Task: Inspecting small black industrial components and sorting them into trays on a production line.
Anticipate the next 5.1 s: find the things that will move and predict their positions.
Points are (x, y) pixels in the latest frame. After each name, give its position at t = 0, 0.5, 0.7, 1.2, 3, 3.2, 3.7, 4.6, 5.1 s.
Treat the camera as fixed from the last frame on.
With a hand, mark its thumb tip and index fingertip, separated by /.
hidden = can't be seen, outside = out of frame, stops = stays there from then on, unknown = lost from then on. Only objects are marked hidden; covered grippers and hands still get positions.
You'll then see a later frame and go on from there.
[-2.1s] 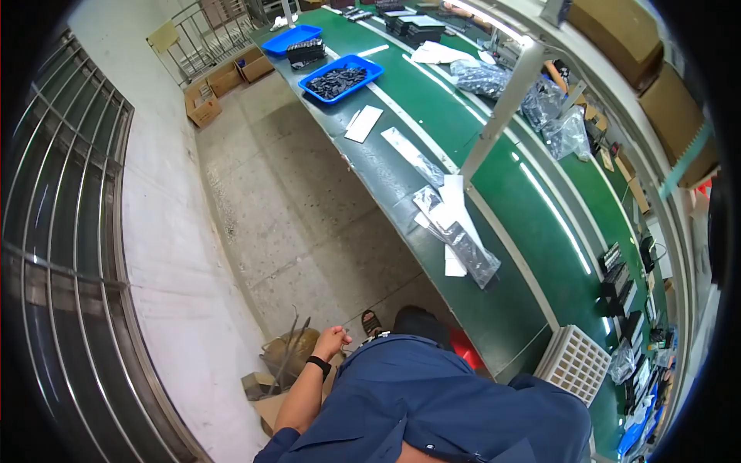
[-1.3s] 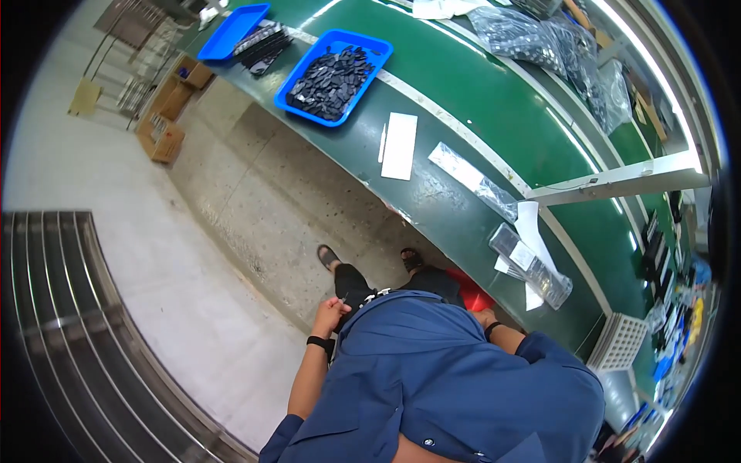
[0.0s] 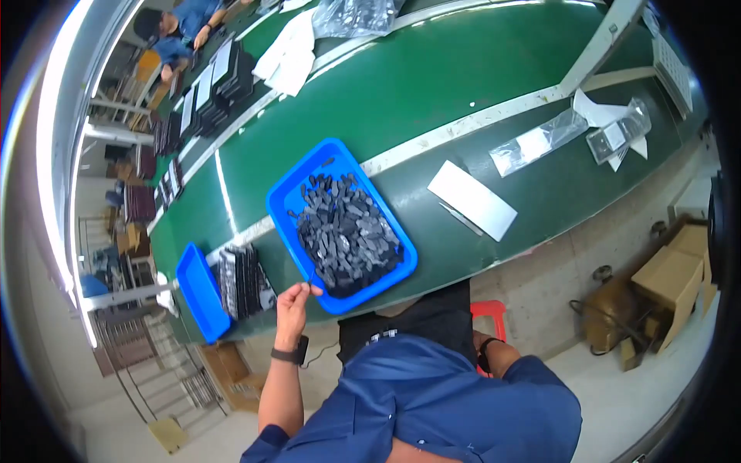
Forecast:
empty blue plastic tray: (201, 293) (201, 293) (201, 293) (201, 293) (201, 293) (201, 293) (205, 286) (197, 286) (160, 292)
small black oblong component: (308, 285) (297, 283) (297, 280) (286, 277) (333, 303) (346, 266) (409, 213) (383, 222) (364, 232)
red plastic stool: (489, 319) (456, 327) (453, 325) (452, 316) hidden hidden hidden hidden hidden
left hand: (308, 290)/(318, 296) (292, 286)/(297, 292) (293, 282)/(297, 288) (283, 277)/(287, 282) (329, 316)/(324, 318) (313, 306)/(310, 305) (211, 323)/(215, 326) (210, 321)/(208, 317) (181, 343)/(180, 340)
right hand: (459, 344)/(453, 341) (434, 342)/(432, 341) (435, 344)/(434, 341) (436, 302)/(437, 297) (333, 308)/(328, 305) (347, 275)/(344, 272) (406, 221)/(413, 215) (382, 233)/(386, 228) (368, 247)/(369, 242)

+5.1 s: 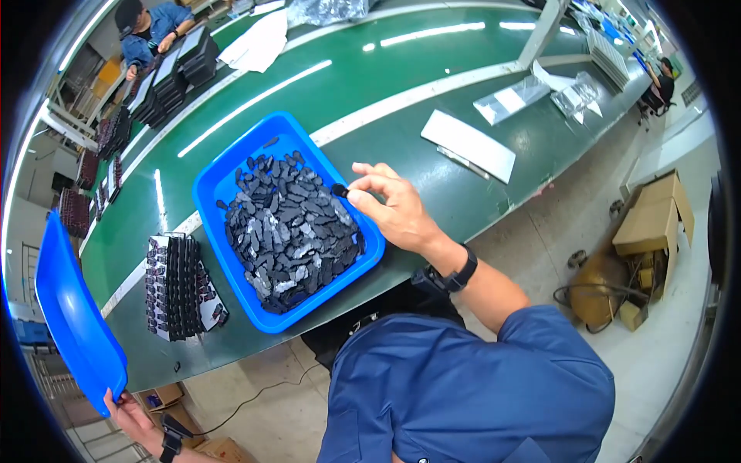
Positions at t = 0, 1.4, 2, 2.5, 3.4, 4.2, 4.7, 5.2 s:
empty blue plastic tray: (79, 315) (407, 146) (425, 165) (430, 176) (450, 150) stops
small black oblong component: (339, 190) (458, 116) (405, 108) (365, 120) (393, 103) stops
small black component with wires: (177, 367) (177, 367) (177, 367) (177, 367) (177, 367) (180, 371) (201, 359) (218, 312)
left hand: (108, 390)/(108, 387) (436, 224)/(411, 212) (418, 276)/(417, 274) (439, 292)/(431, 292) (225, 352)/(233, 357) (184, 373)/(187, 381) (208, 358)/(208, 379) (224, 317)/(218, 314)
right hand: (351, 199)/(349, 198) (475, 122)/(466, 125) (423, 105)/(420, 100) (370, 117)/(372, 113) (400, 101)/(398, 90) (389, 231)/(363, 193) (411, 231)/(404, 193) (412, 254)/(399, 227)

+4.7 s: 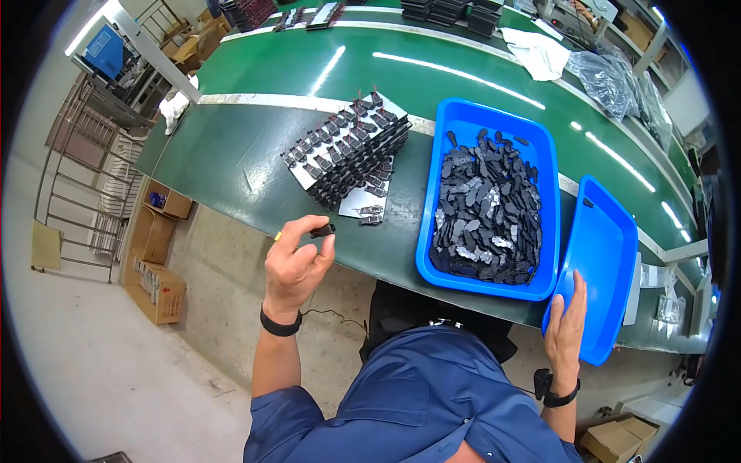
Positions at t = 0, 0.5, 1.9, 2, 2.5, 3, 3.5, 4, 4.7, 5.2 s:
small black component with wires: (322, 230) (398, 213) (494, 236) (492, 236) (484, 236) (483, 237) (484, 239) (478, 248) (452, 225) (469, 223)
left hand: (329, 236)/(310, 254) (396, 222)/(395, 215) (488, 237)/(488, 229) (486, 239)/(485, 229) (478, 235)/(475, 225) (482, 242)/(481, 243) (482, 239)/(482, 241) (473, 252)/(475, 253) (452, 226)/(456, 222) (460, 216)/(469, 226)
right hand: (559, 300)/(578, 274) (546, 314)/(563, 292) (501, 232)/(494, 241) (500, 232)/(492, 241) (490, 253)/(484, 256) (499, 245)/(490, 251) (498, 254)/(488, 260) (487, 262)/(482, 266) (477, 217)/(486, 221) (515, 224)/(514, 224)

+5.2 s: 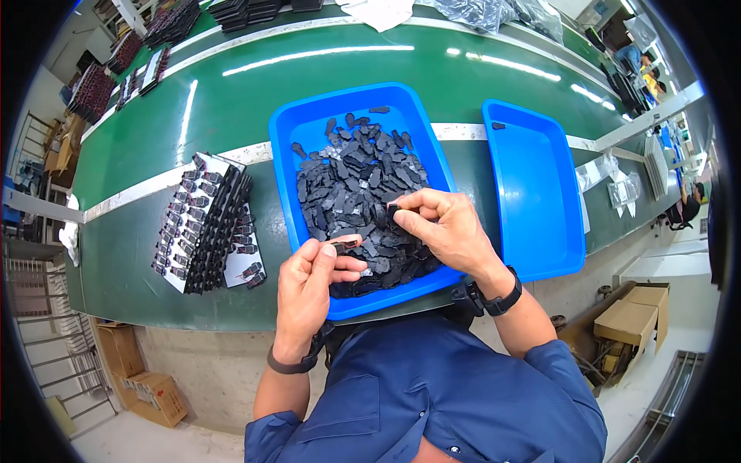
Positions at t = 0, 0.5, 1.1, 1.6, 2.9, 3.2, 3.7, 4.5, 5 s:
small black component with wires: (344, 245) (361, 249) (365, 250) (369, 252) (372, 258) (375, 264) (378, 275) (377, 288) (368, 280)
small black plastic cover: (393, 211) (378, 243) (368, 247) (371, 251) (374, 256) (376, 262) (378, 272) (377, 286) (368, 279)
left hand: (331, 243)/(348, 244) (345, 245)/(354, 242) (352, 247)/(362, 243) (352, 249)/(361, 241) (357, 261)/(362, 251) (360, 269)/(359, 283) (368, 280)/(365, 283) (361, 293)/(351, 297) (360, 287)/(357, 280)
right hand: (400, 216)/(401, 213) (393, 244)/(386, 233) (383, 251)/(379, 237) (379, 259)/(378, 244) (379, 263)/(381, 242) (383, 274)/(383, 254) (385, 285)/(383, 268) (381, 296)/(382, 284) (383, 290)/(377, 273)

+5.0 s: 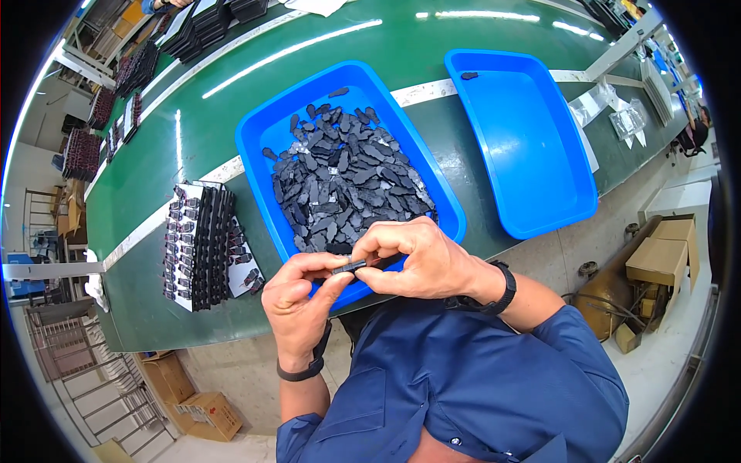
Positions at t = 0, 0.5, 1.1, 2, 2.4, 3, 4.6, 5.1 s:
small black component with wires: (350, 267) (345, 255) (355, 255) (349, 252) (351, 260) (360, 277) (367, 283) (367, 281)
small black plastic cover: (350, 266) (345, 255) (355, 255) (349, 252) (351, 258) (360, 276) (367, 282) (367, 280)
left hand: (344, 276)/(337, 269) (331, 269)/(314, 261) (342, 266)/(327, 267) (346, 267)/(340, 291) (351, 271)/(345, 298) (367, 281)/(351, 302) (373, 288)/(348, 310) (377, 287)/(349, 309)
right hand: (365, 276)/(357, 259) (365, 254)/(348, 236) (371, 248)/(359, 242) (362, 260)/(358, 247) (365, 261)/(360, 251) (383, 275)/(387, 265) (388, 290)/(389, 280) (390, 282)/(389, 277)

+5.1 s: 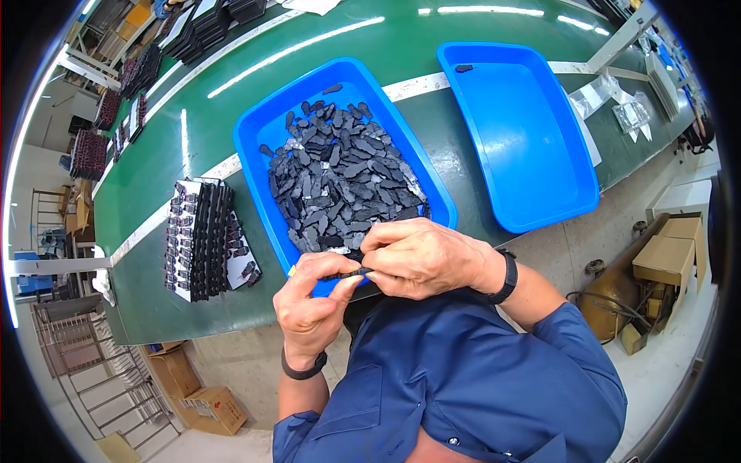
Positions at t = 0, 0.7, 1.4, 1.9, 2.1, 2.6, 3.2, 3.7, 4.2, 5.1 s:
small black component with wires: (354, 272) (348, 274) (348, 270) (351, 278) (351, 279) (350, 267) (351, 266) (349, 266) (350, 263) (344, 257)
small black plastic cover: (354, 271) (348, 273) (348, 269) (351, 276) (351, 278) (350, 266) (351, 265) (349, 265) (350, 262) (344, 257)
left hand: (364, 279)/(336, 300) (356, 279)/(331, 302) (351, 275)/(342, 291) (354, 280)/(336, 297) (358, 282)/(342, 295) (353, 274)/(340, 280) (352, 272)/(339, 285) (359, 272)/(335, 296) (350, 267)/(328, 295) (337, 265)/(322, 293)
right hand: (378, 274)/(377, 268) (367, 260)/(372, 283) (373, 273)/(379, 269) (375, 273)/(392, 276) (374, 276)/(390, 277) (369, 273)/(369, 257) (374, 267)/(382, 264) (370, 273)/(374, 266) (371, 270)/(377, 263) (367, 279)/(366, 262)

